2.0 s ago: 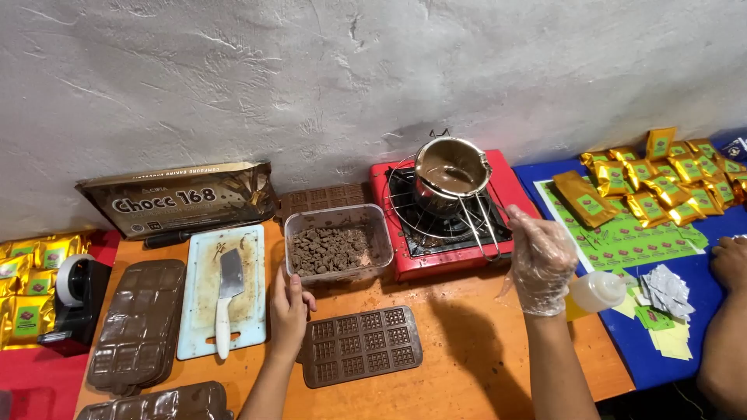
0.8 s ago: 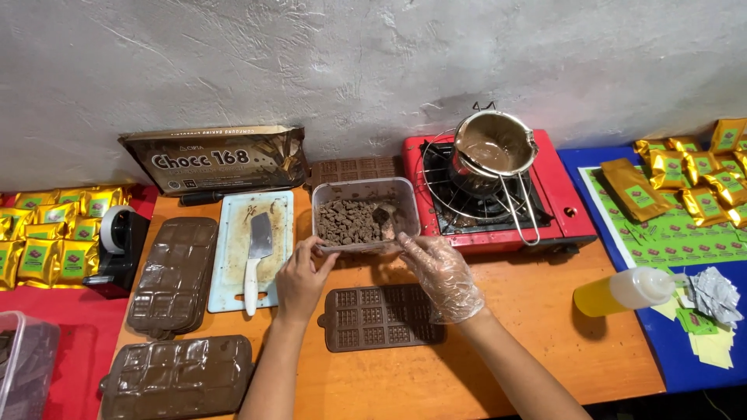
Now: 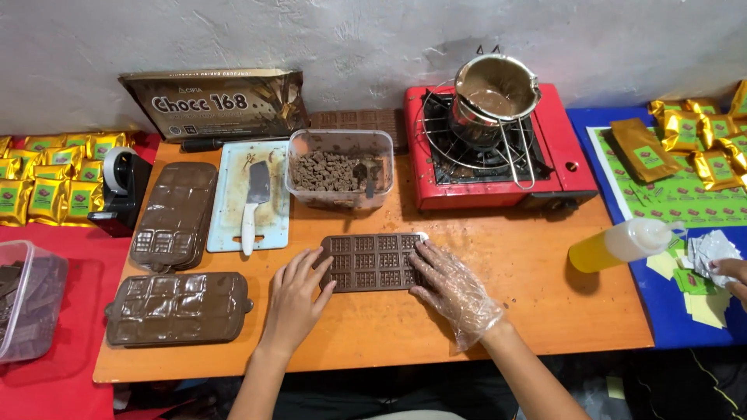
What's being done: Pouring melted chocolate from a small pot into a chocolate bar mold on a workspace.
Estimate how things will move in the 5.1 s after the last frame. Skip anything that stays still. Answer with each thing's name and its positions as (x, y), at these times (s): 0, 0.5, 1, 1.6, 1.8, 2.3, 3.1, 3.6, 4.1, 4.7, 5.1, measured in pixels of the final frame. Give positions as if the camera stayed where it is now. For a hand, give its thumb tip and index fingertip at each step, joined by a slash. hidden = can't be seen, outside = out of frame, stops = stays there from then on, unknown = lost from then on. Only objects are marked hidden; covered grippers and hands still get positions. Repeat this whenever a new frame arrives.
brown waffle-pattern chocolate mold: (373, 261) (369, 258) (375, 258) (375, 261) (375, 258) (372, 253) (373, 244) stops
left hand: (333, 285)/(332, 258) (337, 275)/(339, 249) (333, 275)/(345, 247) (330, 281)/(348, 261) (338, 275)/(348, 258) (352, 275)/(360, 247) (342, 267)/(361, 245) (348, 259)/(358, 244) (348, 263)/(364, 236) (347, 267)/(348, 235) (346, 271)/(337, 231)
right hand: (413, 289)/(411, 255) (399, 251)/(414, 226) (362, 280)/(357, 246) (416, 250)/(424, 237) (401, 275)/(393, 254) (381, 271)/(369, 250) (392, 263)/(393, 257) (384, 248)/(387, 220) (376, 256)/(376, 230) (369, 258)/(375, 229) (353, 265)/(351, 238)

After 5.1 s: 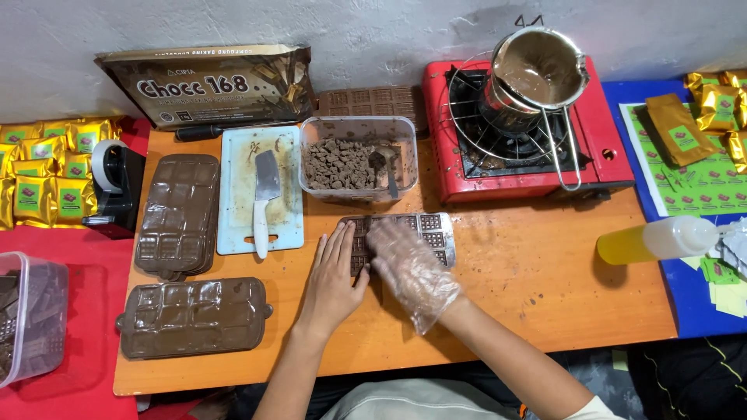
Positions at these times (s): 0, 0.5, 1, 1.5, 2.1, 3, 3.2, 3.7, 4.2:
small steel melting pot with wire handle: (539, 69) (539, 69) (539, 69) (539, 69) (539, 69) (537, 71) (539, 71) (538, 71) (559, 48)
left hand: (366, 272)/(354, 230) (364, 276)/(350, 227) (366, 271)/(348, 227) (365, 269)/(351, 229) (367, 267)/(367, 240) stops
right hand: (373, 265)/(369, 235) (360, 258)/(359, 238) (371, 263)/(359, 235) (368, 263)/(365, 232) (384, 252)/(381, 229) (550, 165)/(543, 175) (550, 152)/(558, 185) (567, 152)/(567, 179) (588, 146)/(591, 171)

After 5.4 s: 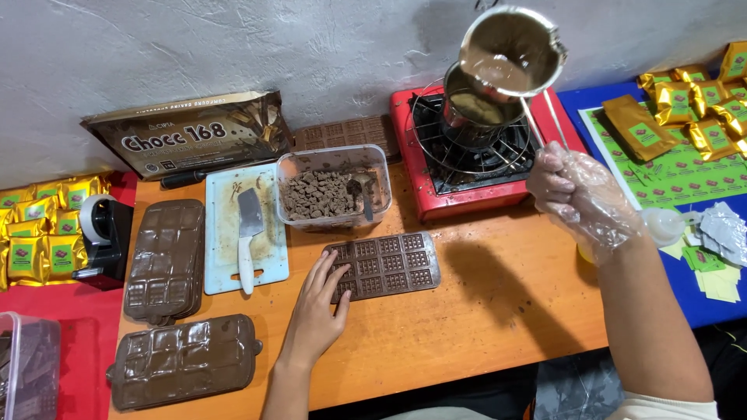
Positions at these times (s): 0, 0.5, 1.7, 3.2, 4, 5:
small dark spoon: (362, 195) (362, 195) (362, 195) (362, 195) (362, 195) (346, 196)
left hand: (349, 292)/(350, 266) (345, 292)/(348, 264) (328, 291)/(335, 265) (311, 268)/(307, 248) (269, 213)/(262, 201) (361, 221)/(358, 206)
right hand: (551, 144)/(557, 170) (550, 144)/(547, 166) (545, 141)/(545, 161) (543, 152)/(541, 172) stops

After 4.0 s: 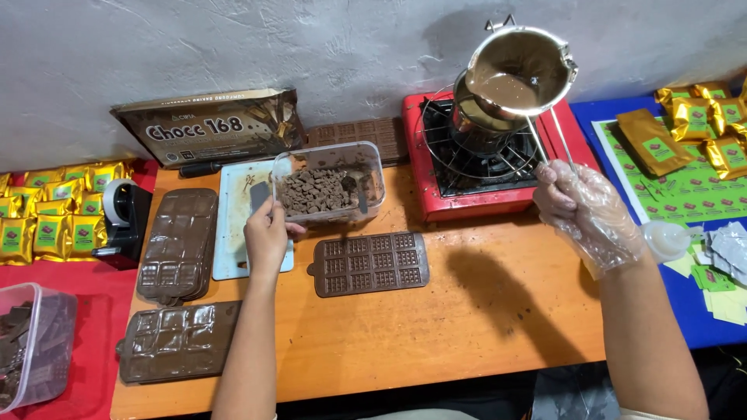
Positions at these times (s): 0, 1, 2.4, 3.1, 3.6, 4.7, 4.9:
small dark spoon: (356, 190) (352, 192) (290, 190) stops
small steel melting pot with wire handle: (521, 72) (520, 70) (528, 70) (513, 70) (481, 132) (435, 186) (435, 186)
left hand: (279, 205)/(273, 194) (366, 218)/(364, 203) (266, 212)/(262, 209) (327, 269)/(328, 252) (340, 278)/(325, 252) (329, 272)/(319, 252) (327, 272)/(319, 253)
right hand: (554, 164)/(551, 184) (547, 164)/(546, 181) (551, 162)/(548, 183) (542, 163)/(539, 179) (527, 234)/(516, 243) (477, 280)/(461, 283) (475, 280)/(460, 282)

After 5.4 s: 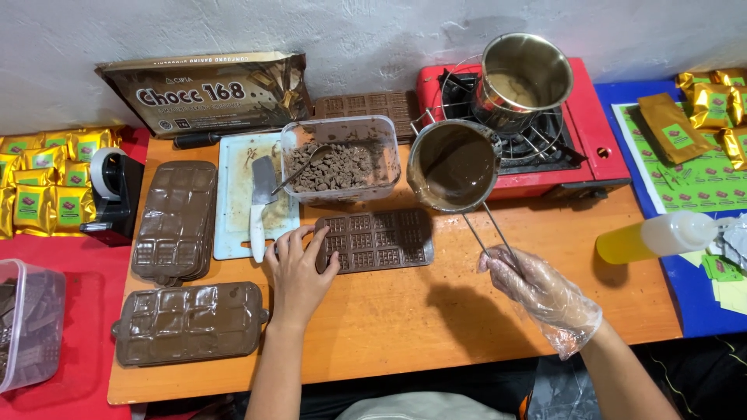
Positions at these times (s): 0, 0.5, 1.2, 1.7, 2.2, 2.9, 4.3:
small steel melting pot with wire handle: (454, 166) (456, 167) (454, 174) (451, 173) (451, 175) (450, 176) (443, 183)
right hand: (492, 263)/(478, 275) (492, 264)/(479, 277) (499, 269)/(486, 277) (496, 270)/(484, 273) (500, 274)/(489, 270) (504, 281)/(493, 269) (491, 283)/(479, 278)

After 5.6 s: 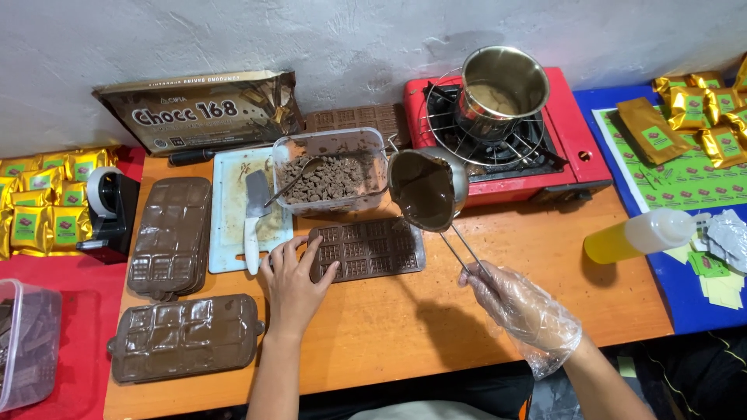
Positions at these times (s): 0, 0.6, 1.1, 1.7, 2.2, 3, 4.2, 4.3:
right hand: (493, 264)/(472, 264) (494, 264)/(474, 258) (490, 264)/(478, 249) (495, 271)/(486, 253) (493, 276)/(484, 263) (486, 275)/(470, 277) (473, 280)/(460, 285) (473, 280)/(461, 285)

